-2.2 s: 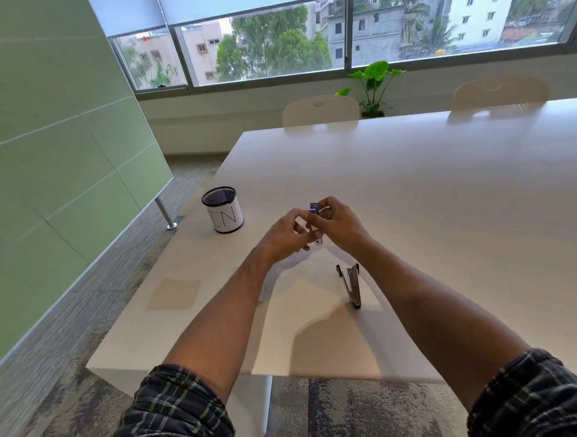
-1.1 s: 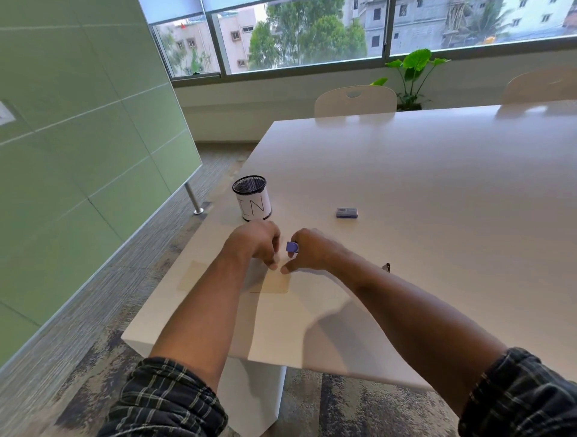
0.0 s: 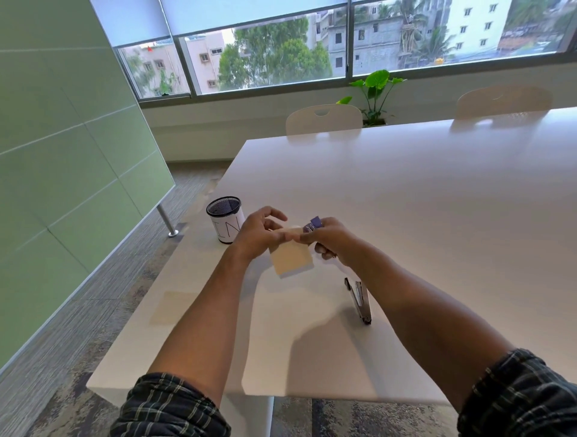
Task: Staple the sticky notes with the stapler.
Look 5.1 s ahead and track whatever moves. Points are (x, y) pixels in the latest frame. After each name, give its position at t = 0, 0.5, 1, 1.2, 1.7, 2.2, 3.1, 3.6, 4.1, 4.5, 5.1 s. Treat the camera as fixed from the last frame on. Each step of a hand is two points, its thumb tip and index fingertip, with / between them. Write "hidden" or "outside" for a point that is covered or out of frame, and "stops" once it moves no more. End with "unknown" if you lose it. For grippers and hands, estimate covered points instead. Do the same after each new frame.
blue and silver stapler: (314, 225) (341, 205) (333, 227) (331, 230) (333, 230) (335, 226) (331, 230) (331, 238) (328, 240) (329, 240) (331, 232)
pale yellow sticky notes: (290, 253) (315, 225) (304, 231) (303, 233) (308, 236) (305, 240) (309, 237) (308, 242) stops
left hand: (294, 238)/(285, 223) (314, 237)/(305, 226) (291, 229)/(304, 228) (290, 215)/(312, 229) (301, 232)/(309, 231) (295, 218)/(313, 233) (296, 226)/(319, 236) (303, 233)/(310, 235) stops
right hand: (298, 240)/(305, 239) (323, 208)/(326, 207) (319, 235)/(319, 228) (316, 241)/(311, 229) (321, 241)/(318, 231) (317, 231)/(320, 228) (317, 239)/(315, 232) (318, 246)/(315, 238) (314, 249)/(314, 242) (313, 248)/(314, 241) (310, 238)/(311, 233)

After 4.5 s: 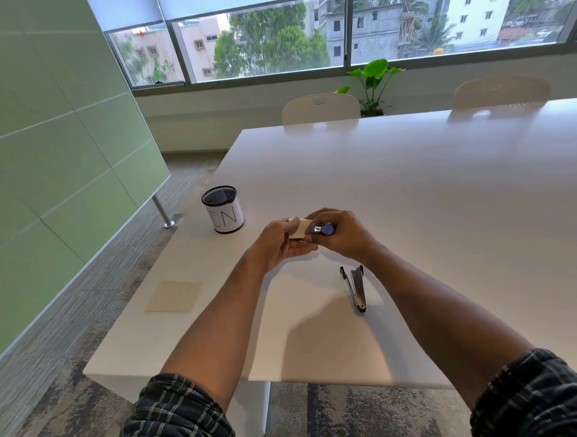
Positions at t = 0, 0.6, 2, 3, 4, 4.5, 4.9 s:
blue and silver stapler: (325, 229) (327, 221) (332, 216) (331, 219) (318, 224) (322, 225) (329, 229)
pale yellow sticky notes: (300, 229) (300, 227) (308, 227) (294, 206) (294, 198) (313, 204) (320, 208)
left hand: (298, 219)/(308, 226) (300, 219)/(310, 226) (292, 208)/(302, 219) (292, 212)/(295, 217) (292, 205)/(294, 209) (299, 210)/(311, 215) (308, 213)/(317, 223)
right hand: (309, 237)/(310, 231) (306, 227)/(308, 222) (309, 219)/(316, 224) (310, 213)/(317, 218) (309, 211)/(305, 218) (309, 218)/(309, 213) (315, 217)/(315, 218)

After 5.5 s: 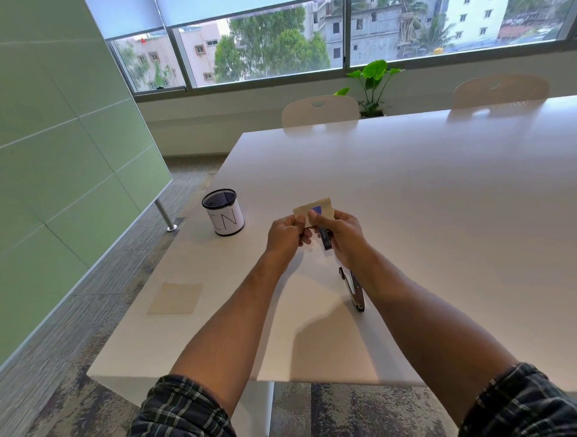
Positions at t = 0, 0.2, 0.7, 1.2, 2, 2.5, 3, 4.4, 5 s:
blue and silver stapler: (322, 230) (321, 231) (320, 234) (321, 233) (320, 229) (321, 230) (330, 222) (338, 218) (328, 212)
pale yellow sticky notes: (313, 211) (311, 211) (310, 212) (311, 212) (313, 207) (313, 208) (292, 209) (306, 217) (292, 208)
left hand: (299, 216)/(312, 224) (298, 217)/(312, 220) (297, 218)/(311, 218) (296, 217)/(310, 220) (317, 209)/(316, 208) (313, 212)/(317, 211) (289, 223)/(299, 221) (308, 222)/(305, 218) (287, 213)/(284, 210)
right hand: (309, 214)/(308, 217) (307, 217)/(307, 218) (306, 219)/(306, 221) (306, 218)/(308, 222) (311, 215)/(309, 212) (307, 213)/(308, 213) (320, 195)/(315, 209) (309, 220)/(323, 227) (305, 209)/(311, 220)

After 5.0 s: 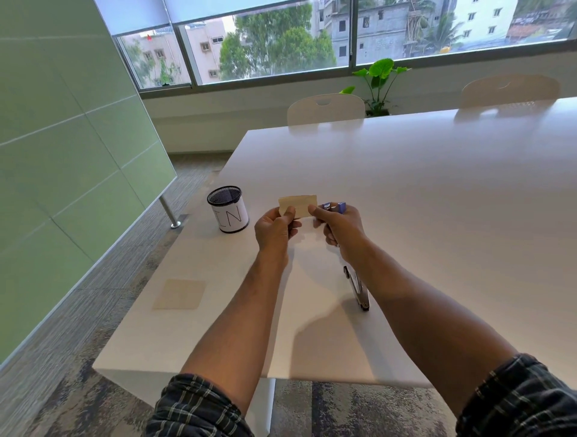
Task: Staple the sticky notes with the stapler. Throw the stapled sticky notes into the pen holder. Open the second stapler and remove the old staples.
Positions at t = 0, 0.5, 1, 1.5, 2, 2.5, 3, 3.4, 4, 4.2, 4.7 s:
blue and silver stapler: (334, 211) (285, 180) (248, 164) (230, 175) (245, 178) (269, 184) (326, 211) (366, 231) (393, 267) (399, 273) (402, 284)
pale yellow sticky notes: (298, 205) (259, 186) (235, 182) (224, 191) hidden hidden hidden hidden hidden hidden hidden
left hand: (292, 211)/(289, 207) (243, 203)/(241, 196) (222, 211)/(218, 197) (225, 212)/(223, 199) (236, 200)/(232, 190) (274, 180)/(277, 190) (315, 190)/(317, 194) (350, 210)/(351, 214) (381, 245)/(378, 247) (387, 253)/(384, 256) (391, 264)/(387, 264)
right hand: (310, 207)/(316, 218) (272, 186)/(276, 191) (242, 175)/(249, 179) (233, 190)/(236, 189) (230, 169)/(247, 197) (285, 179)/(272, 190) (324, 182)/(325, 199) (353, 206)/(362, 216) (381, 246)/(386, 248) (388, 255)/(393, 256) (395, 265)/(396, 266)

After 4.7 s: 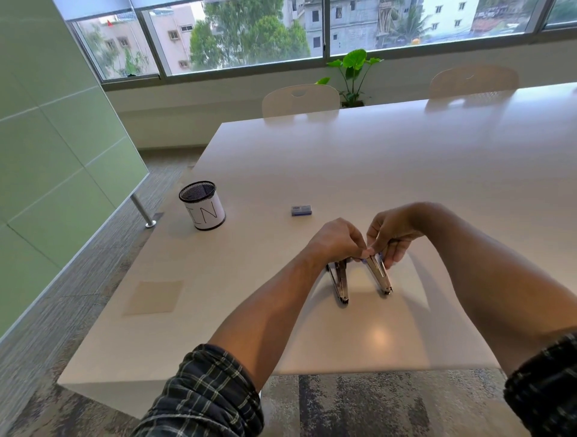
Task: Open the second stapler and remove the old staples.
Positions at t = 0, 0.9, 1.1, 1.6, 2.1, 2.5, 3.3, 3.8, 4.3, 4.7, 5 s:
black and silver stapler: (340, 281) (340, 281) (340, 281) (337, 282) (318, 275) (317, 269) (300, 219) (305, 199) (285, 203) (297, 201) (310, 213)
left hand: (369, 253)/(365, 253) (353, 242)/(333, 238) (345, 255)/(324, 248) (333, 264)/(326, 261) (309, 249)/(309, 251) (303, 243)/(307, 245) (300, 214)/(303, 215) (298, 206)/(307, 204) (249, 209)/(259, 201) (283, 197)/(274, 196) (300, 224)/(320, 203)
right hand: (372, 254)/(374, 255) (361, 240)/(376, 236) (347, 248)/(356, 242) (335, 268)/(339, 259) (307, 266)/(319, 261) (307, 258)/(315, 253) (297, 205)/(296, 207) (301, 196)/(294, 201) (325, 199)/(316, 198) (335, 197)/(325, 191) (323, 204)/(319, 201)

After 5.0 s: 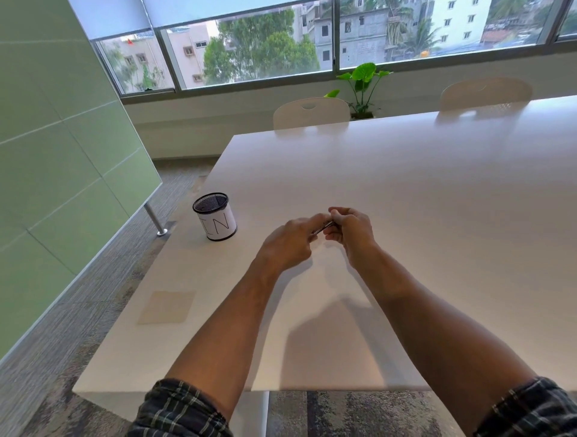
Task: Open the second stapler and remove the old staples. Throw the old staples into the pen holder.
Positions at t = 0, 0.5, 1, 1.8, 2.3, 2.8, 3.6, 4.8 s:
black and silver stapler: (322, 227) (301, 253) (312, 239) (310, 248) (304, 235) stops
left hand: (311, 237)/(331, 216) (319, 232)/(314, 227) (309, 234)/(307, 234) (304, 266)/(309, 245) (289, 240)/(295, 232) (289, 243)/(293, 241) (282, 243)/(289, 237) (287, 254)/(288, 253)
right hand: (334, 216)/(329, 214) (327, 216)/(322, 217) (326, 196)/(322, 194) (335, 258)/(329, 256) (327, 230)/(325, 232) (341, 239)/(331, 236) (334, 238)/(331, 239) (289, 254)/(287, 255)

